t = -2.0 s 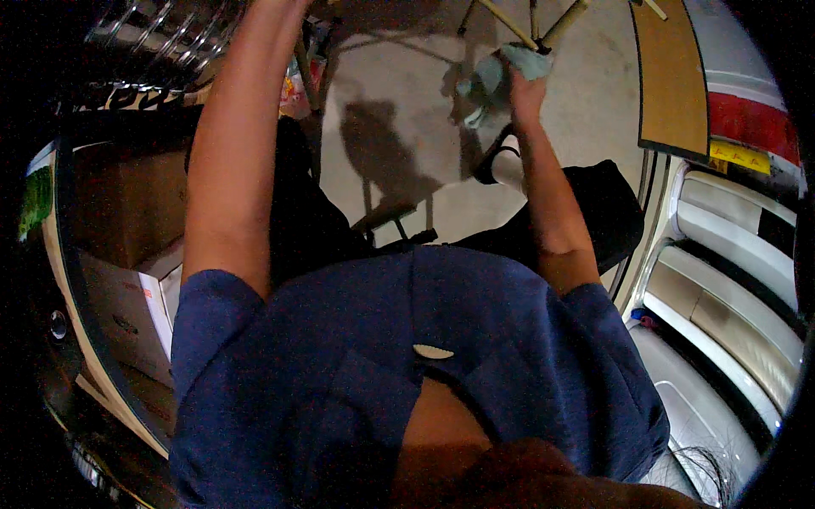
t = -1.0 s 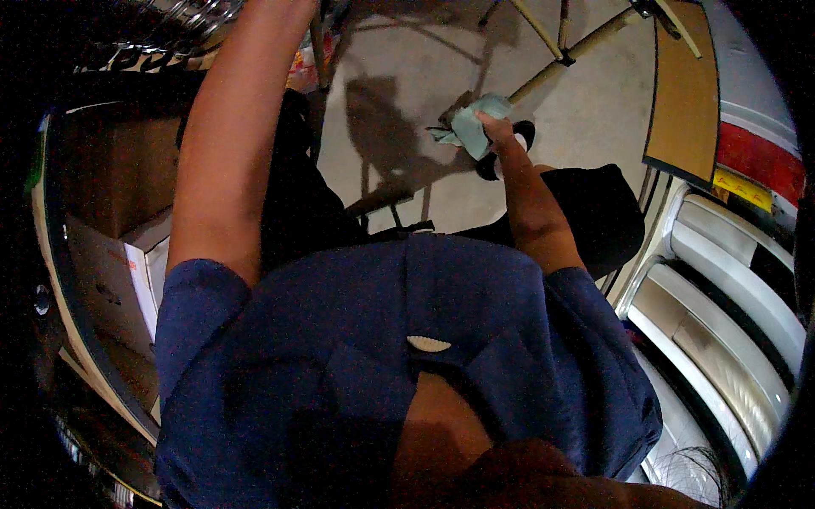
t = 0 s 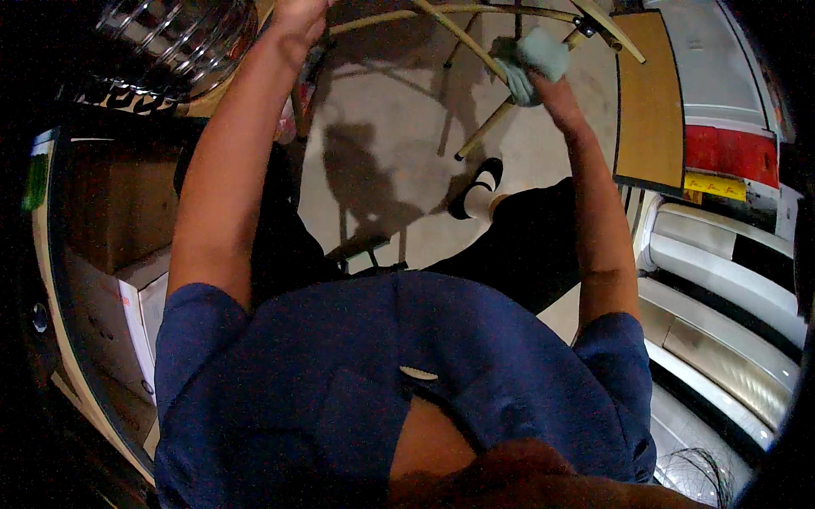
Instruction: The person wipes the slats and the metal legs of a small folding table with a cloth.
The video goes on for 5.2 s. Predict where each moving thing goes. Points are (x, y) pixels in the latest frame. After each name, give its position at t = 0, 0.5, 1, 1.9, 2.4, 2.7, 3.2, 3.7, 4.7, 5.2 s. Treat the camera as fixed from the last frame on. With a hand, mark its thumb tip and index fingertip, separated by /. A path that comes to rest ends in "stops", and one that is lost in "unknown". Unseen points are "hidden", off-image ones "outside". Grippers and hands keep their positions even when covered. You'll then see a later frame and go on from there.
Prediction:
light green cloth: (531, 60) (556, 52) (539, 57) (526, 37) (469, 55) (435, 31) (515, 35) outside (496, 28) (564, 17)
small khaki slatted folding table: (484, 25) (454, 9) (460, 12) (520, 4) (473, 1) outside outside outside outside outside
left hand: outside outside (415, 6)/(407, 7) outside (388, 0)/outside outside outside outside outside outside
right hand: (532, 67)/(536, 58) (562, 52)/(565, 44) (552, 44)/(554, 39) (522, 25)/(531, 18) (397, 52)/(399, 33) (393, 55)/(389, 25) (553, 27)/(563, 18) (426, 18)/outside (507, 43)/(519, 22) outside

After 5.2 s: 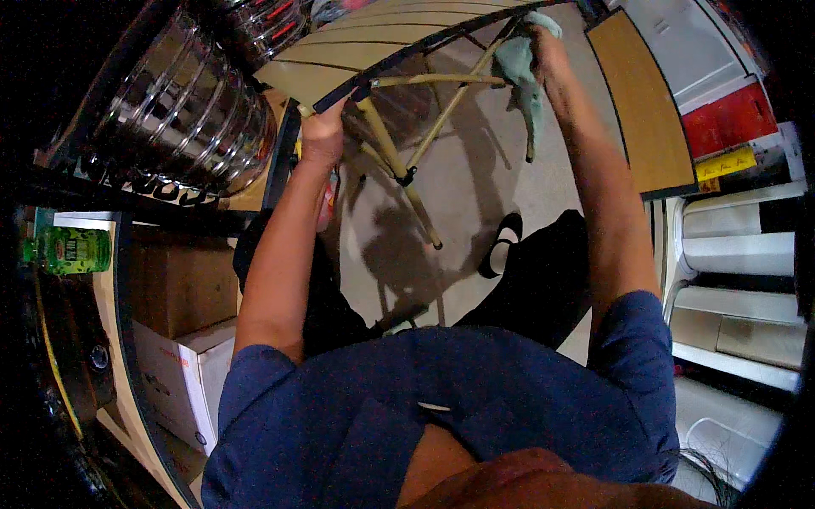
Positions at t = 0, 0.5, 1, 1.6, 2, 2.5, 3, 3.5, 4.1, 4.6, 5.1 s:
light green cloth: (522, 61) (508, 77) (476, 72) (487, 63) (428, 150) (394, 106) (443, 121) (534, 84) (456, 88) (518, 75) (484, 127)
small khaki slatted folding table: (414, 66) (415, 77) (417, 70) (416, 79) (406, 65) (415, 71) (409, 67) (408, 67) (408, 68) (411, 78) (418, 84)
left hand: (334, 102)/(347, 79) (353, 114)/(367, 88) (352, 102)/(361, 74) (353, 115)/(367, 89) (317, 82)/(321, 64) (384, 88)/(385, 78) (336, 73)/(364, 83) (364, 82)/(371, 65) (341, 72)/(337, 68) (373, 81)/(367, 101) (372, 89)/(364, 111)
right hand: (532, 27)/(525, 35) (508, 52)/(516, 51) (475, 89)/(483, 60) (485, 73)/(488, 54) (437, 143)/(429, 114) (410, 111)/(406, 70) (455, 120)/(462, 96) (544, 62)/(534, 69) (476, 69)/(470, 70) (520, 78)/(521, 82) (523, 86)/(526, 85)

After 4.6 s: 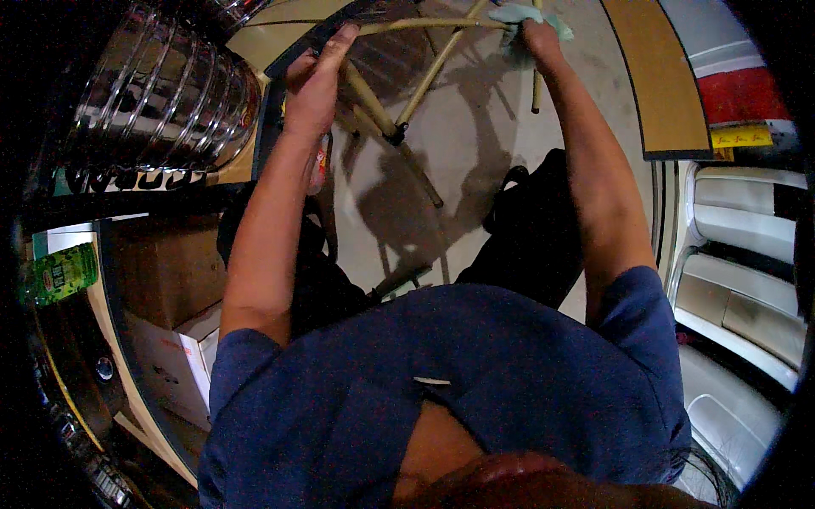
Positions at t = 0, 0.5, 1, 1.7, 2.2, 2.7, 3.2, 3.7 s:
light green cloth: (522, 20) (485, 75) (446, 45) (420, 72) (390, 121) (374, 100) (381, 109) (371, 101)
small khaki slatted folding table: (395, 24) (405, 30) (371, 34) (382, 41) (373, 55) (402, 50) (386, 56) (405, 59)
left hand: (349, 31)/(346, 54) (351, 41)/(344, 65) (278, 26)/(304, 22) (293, 71)/(322, 48) (301, 41)/(306, 34) (328, 82)/(336, 38) (318, 82)/(324, 30) (314, 79)/(333, 39)
right hand: (525, 24)/(526, 29) (527, 33)/(532, 32) (476, 13)/(461, 17) (424, 37)/(419, 37) (384, 100)/(384, 92) (350, 78)/(353, 73) (389, 122)/(386, 99) (358, 97)/(355, 68)

